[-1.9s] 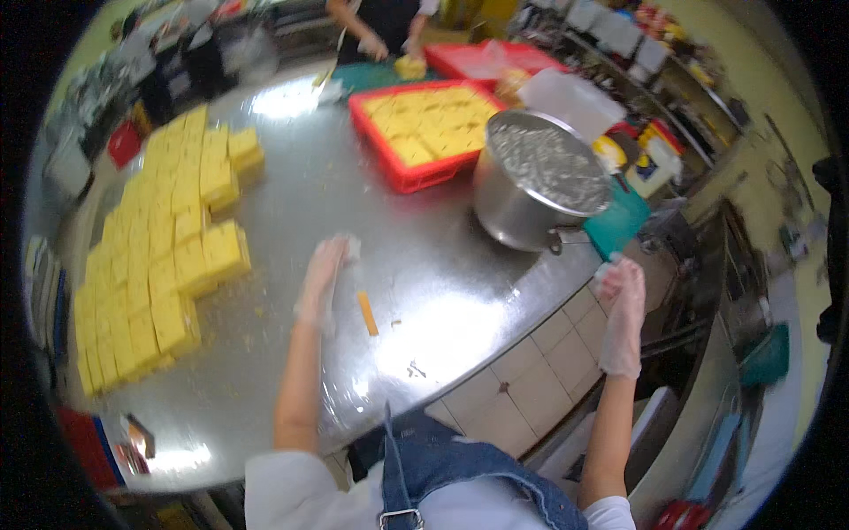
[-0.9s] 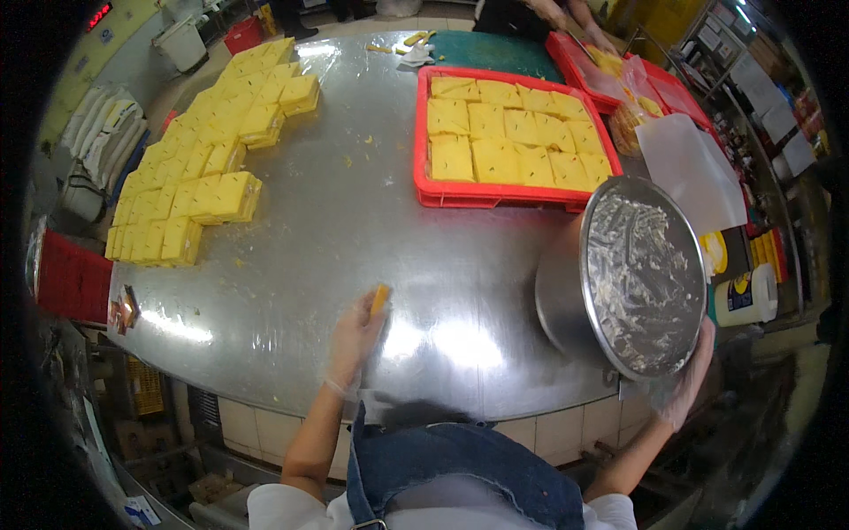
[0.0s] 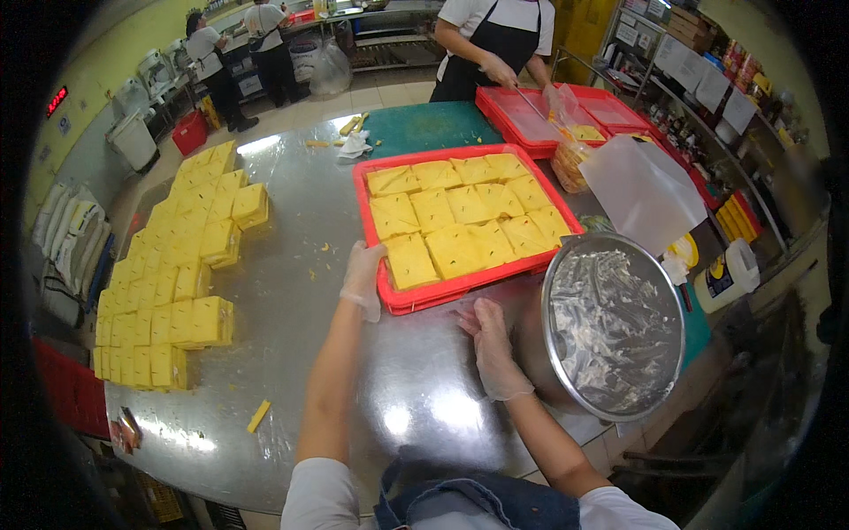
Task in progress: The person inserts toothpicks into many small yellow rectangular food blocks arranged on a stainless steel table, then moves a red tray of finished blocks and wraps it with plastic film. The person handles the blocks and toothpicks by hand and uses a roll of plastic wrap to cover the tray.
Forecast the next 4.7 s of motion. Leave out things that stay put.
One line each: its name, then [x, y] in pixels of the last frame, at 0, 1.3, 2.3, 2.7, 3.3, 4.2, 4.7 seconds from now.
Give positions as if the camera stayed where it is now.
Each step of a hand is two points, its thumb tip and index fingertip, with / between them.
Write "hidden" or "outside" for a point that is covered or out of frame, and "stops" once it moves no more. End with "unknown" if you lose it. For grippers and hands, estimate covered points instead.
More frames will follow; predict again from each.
red tray of yellow food blocks: [464, 223] [353, 367] outside hidden hidden hidden hidden
left hand: [384, 248]/[382, 244] [253, 362]/[280, 357] unknown
right hand: [482, 304]/[479, 301] [455, 348]/[454, 329] [116, 475]/[125, 476] unknown

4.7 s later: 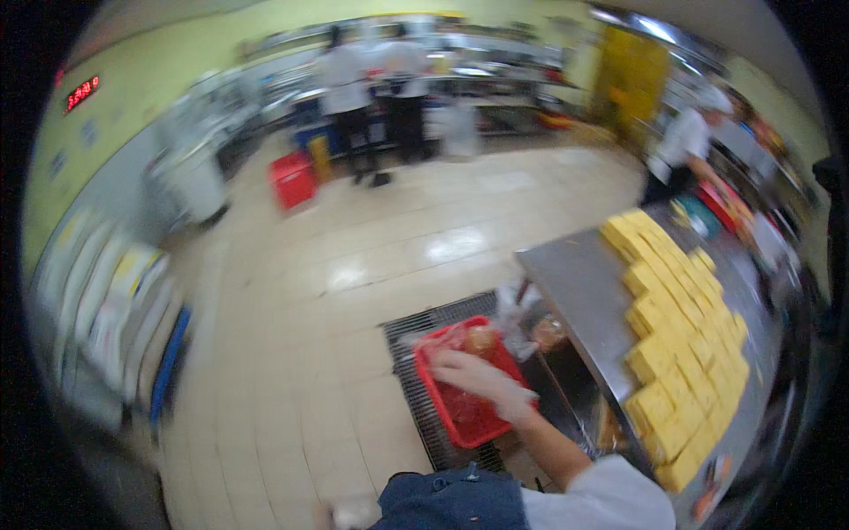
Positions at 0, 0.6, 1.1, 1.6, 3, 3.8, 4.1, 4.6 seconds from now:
yellow roll of plastic wrap: [320, 159] [320, 159] [320, 159] [320, 159] [312, 159] [251, 167] [266, 240] [274, 325]
left hand: [327, 459]/[329, 462] [265, 254]/[271, 261] [261, 307]/[265, 312] [258, 177]/[260, 182] [306, 188]/[306, 190] [282, 235]/[281, 244] [355, 272]/[357, 284] [363, 300]/[350, 317]
right hand: [446, 380]/[440, 380] [450, 380]/[452, 386] [332, 185]/[333, 189] [317, 161]/[321, 166] [315, 151]/[316, 153] [259, 128]/[255, 133] [220, 197]/[224, 207] [183, 332]/[194, 341]

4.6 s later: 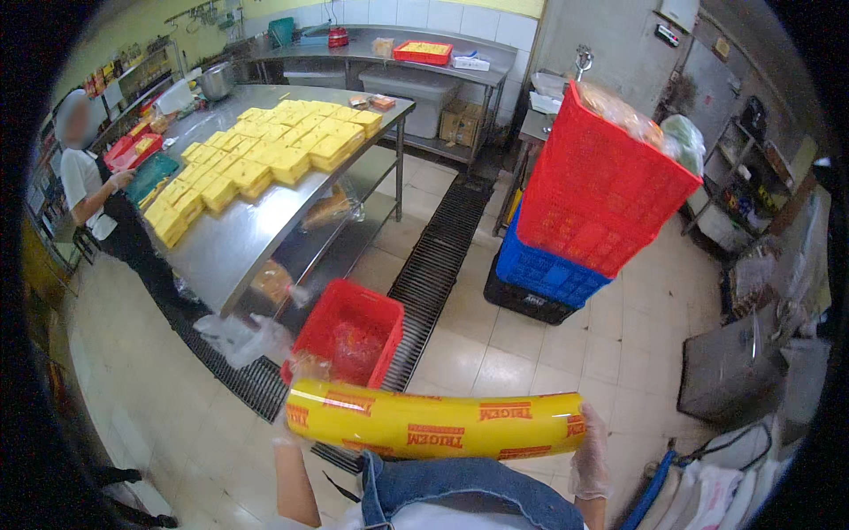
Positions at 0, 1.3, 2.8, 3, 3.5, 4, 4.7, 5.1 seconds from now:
yellow roll of plastic wrap: [435, 424] [418, 75] [342, 50] [348, 51] [348, 51] [348, 51] [348, 60] [345, 67]
orange-printed bag of bread: [383, 48] [383, 48] [387, 52] [387, 61] [390, 62] [221, 178] hidden hidden
left hand: [296, 380]/[324, 375] [370, 54]/[370, 58] [305, 42]/[303, 47] [325, 39]/[323, 45] [361, 76]/[365, 84] [366, 64]/[369, 69] [357, 56]/[363, 52] [308, 60]/[303, 67]
right hand: [592, 408]/[575, 406] [471, 59]/[466, 64] [380, 44]/[395, 34] [383, 63]/[397, 55] [395, 50]/[400, 48] [219, 152]/[213, 157] [374, 52]/[383, 52] [378, 53]/[381, 58]

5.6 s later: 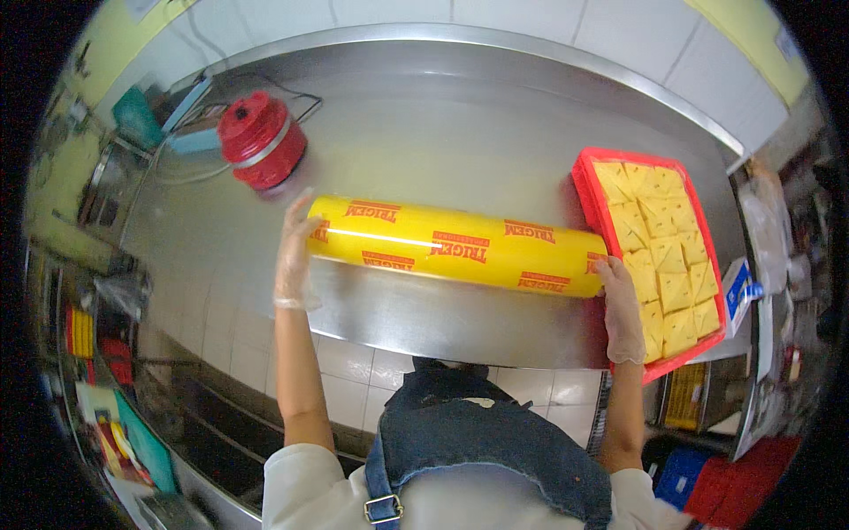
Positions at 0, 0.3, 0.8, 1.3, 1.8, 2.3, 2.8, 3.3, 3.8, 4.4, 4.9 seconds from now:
yellow roll of plastic wrap: [455, 246] [460, 230] [448, 224] [457, 227] [461, 234] [461, 233] [461, 245] [457, 251] [459, 250] stops
left hand: [316, 216]/[312, 201] [330, 206]/[324, 188] [359, 215]/[349, 183] [514, 200]/[504, 197] [536, 230]/[532, 224] [529, 206]/[525, 201] [521, 200]/[505, 200] [458, 215]/[459, 203] [428, 207]/[421, 203] [370, 199]/[364, 189] [428, 205]/[412, 199]
right hand: [602, 262]/[592, 264] [593, 245]/[594, 218] [563, 223]/[564, 218] [555, 199]/[557, 201] [555, 212]/[557, 208] [559, 204]/[557, 199] [558, 214]/[560, 210] [558, 204]/[566, 211] [560, 200]/[568, 206] [564, 196]/[571, 204] [567, 191]/[572, 199]

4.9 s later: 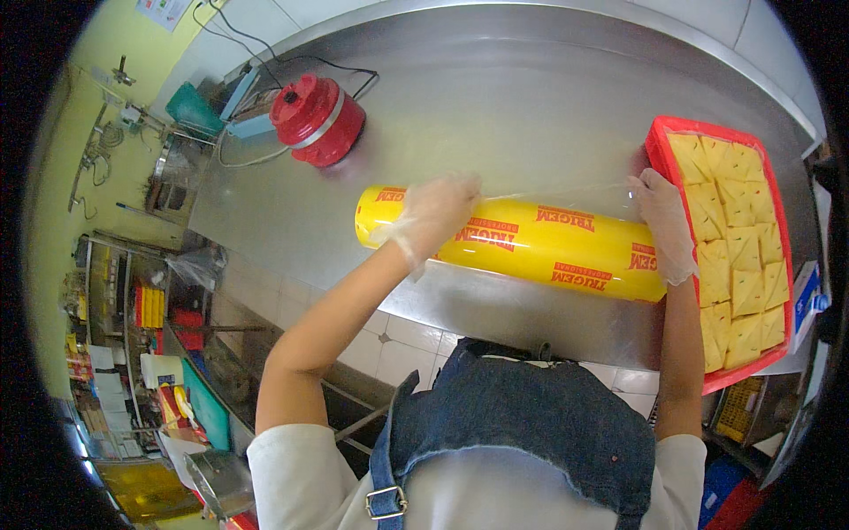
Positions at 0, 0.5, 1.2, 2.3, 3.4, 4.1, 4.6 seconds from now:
yellow roll of plastic wrap: [515, 241] [511, 238] [510, 237] [509, 256] [484, 173] [534, 234] [538, 259]
left hand: [479, 202]/[464, 194] [512, 183]/[504, 173] [390, 200]/[388, 187] [410, 231]/[410, 227] [178, 172]/[193, 145] [424, 311]/[424, 301] [379, 259]/[408, 257]
right hand: [634, 183]/[640, 191] [638, 194]/[646, 206] [633, 188]/[639, 189] [650, 212]/[651, 231] [727, 339]/[742, 348] [603, 377]/[610, 358] [675, 207]/[688, 221]

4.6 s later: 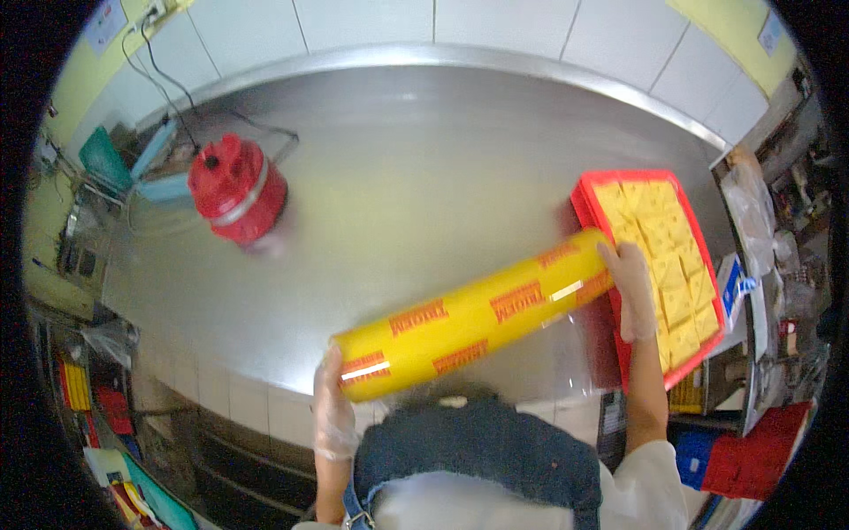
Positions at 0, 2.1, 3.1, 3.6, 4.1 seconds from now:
red tray of yellow food blocks: [657, 272] [642, 312] [515, 243] [517, 246] [510, 246]
yellow roll of plastic wrap: [475, 318] [510, 112] stops
left hand: [330, 350]/[355, 342] [584, 257]/[582, 254] [425, 197]/[435, 203] [399, 218]/[402, 223] [411, 406]/[388, 389]
right hand: [601, 248]/[612, 257] [723, 282]/[714, 287] [612, 222]/[597, 226] [633, 256]/[619, 250] [599, 382]/[598, 362]

